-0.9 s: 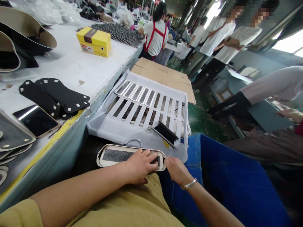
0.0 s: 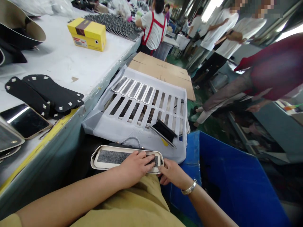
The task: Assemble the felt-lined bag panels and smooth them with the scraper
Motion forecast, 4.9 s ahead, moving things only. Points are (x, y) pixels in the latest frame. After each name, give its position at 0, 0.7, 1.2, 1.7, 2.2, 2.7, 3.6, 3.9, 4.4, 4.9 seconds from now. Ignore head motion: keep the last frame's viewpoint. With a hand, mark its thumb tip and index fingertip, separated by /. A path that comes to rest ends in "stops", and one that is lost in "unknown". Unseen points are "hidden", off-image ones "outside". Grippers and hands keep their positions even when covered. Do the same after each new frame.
black bag with cream-edged grey felt base panel: (127, 159) (126, 158) (135, 159) (132, 158) (133, 157) (133, 156) (129, 157) (129, 157) (127, 156) (127, 156)
left hand: (147, 171)/(155, 164) (149, 169)/(155, 164) (150, 186)/(158, 155) (96, 151)/(100, 146) (95, 156)/(105, 147) (101, 151)/(103, 140) (133, 177)/(147, 158) (145, 177)/(154, 161) (147, 169)/(153, 160) (142, 165)/(149, 158)
right hand: (158, 167)/(158, 166) (159, 162)/(158, 148) (157, 162)/(156, 157) (155, 160)/(153, 152) (155, 160)/(154, 152) (155, 160)/(154, 153) (158, 161)/(156, 154) (157, 160)/(156, 154) (163, 158)/(164, 163) (163, 155)/(163, 161)

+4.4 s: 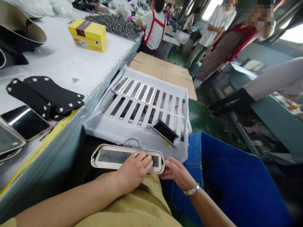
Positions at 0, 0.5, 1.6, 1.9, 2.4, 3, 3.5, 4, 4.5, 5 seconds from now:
left hand: (148, 171)/(154, 162) (143, 167)/(150, 160) (140, 167)/(150, 159) (141, 166)/(150, 158) (145, 167)/(150, 162) stops

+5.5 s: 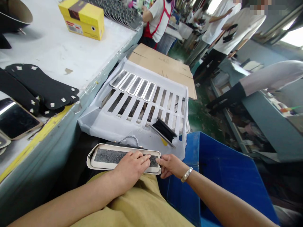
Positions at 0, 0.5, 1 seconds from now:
black bag with cream-edged grey felt base panel: (125, 159) (124, 161) (132, 163)
left hand: (144, 168)/(150, 163) (144, 170)/(149, 166) (105, 152)/(106, 139)
right hand: (155, 159)/(160, 165) (161, 165)/(163, 166) (156, 161)/(162, 165)

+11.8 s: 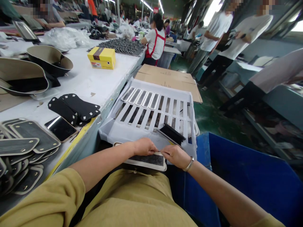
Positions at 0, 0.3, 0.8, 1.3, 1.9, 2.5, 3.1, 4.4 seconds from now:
left hand: (153, 152)/(156, 155) (154, 154)/(155, 154) (152, 152)/(158, 153) (154, 154)/(157, 153) (145, 150)/(151, 150) (138, 147)/(144, 149) (131, 148)/(139, 150) (117, 143)/(122, 144)
right hand: (162, 153)/(160, 156) (162, 156)/(161, 157) (163, 154)/(158, 151) (162, 158)/(158, 154) (157, 150)/(154, 150) (152, 150)/(149, 149) (143, 149)/(141, 148) (127, 145)/(124, 144)

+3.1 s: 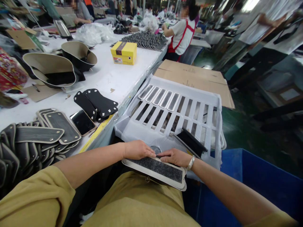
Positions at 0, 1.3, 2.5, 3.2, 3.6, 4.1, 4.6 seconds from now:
left hand: (147, 155)/(155, 159) (132, 148)/(137, 150) (129, 150)/(135, 149) (146, 162)/(150, 154) (168, 185)/(168, 184) (166, 183)/(167, 186) (166, 183)/(167, 186)
right hand: (161, 160)/(157, 156) (143, 152)/(139, 149) (150, 154)/(147, 151) (162, 157)/(154, 152) (183, 191)/(181, 188) (183, 190)/(179, 193) (181, 192)/(178, 192)

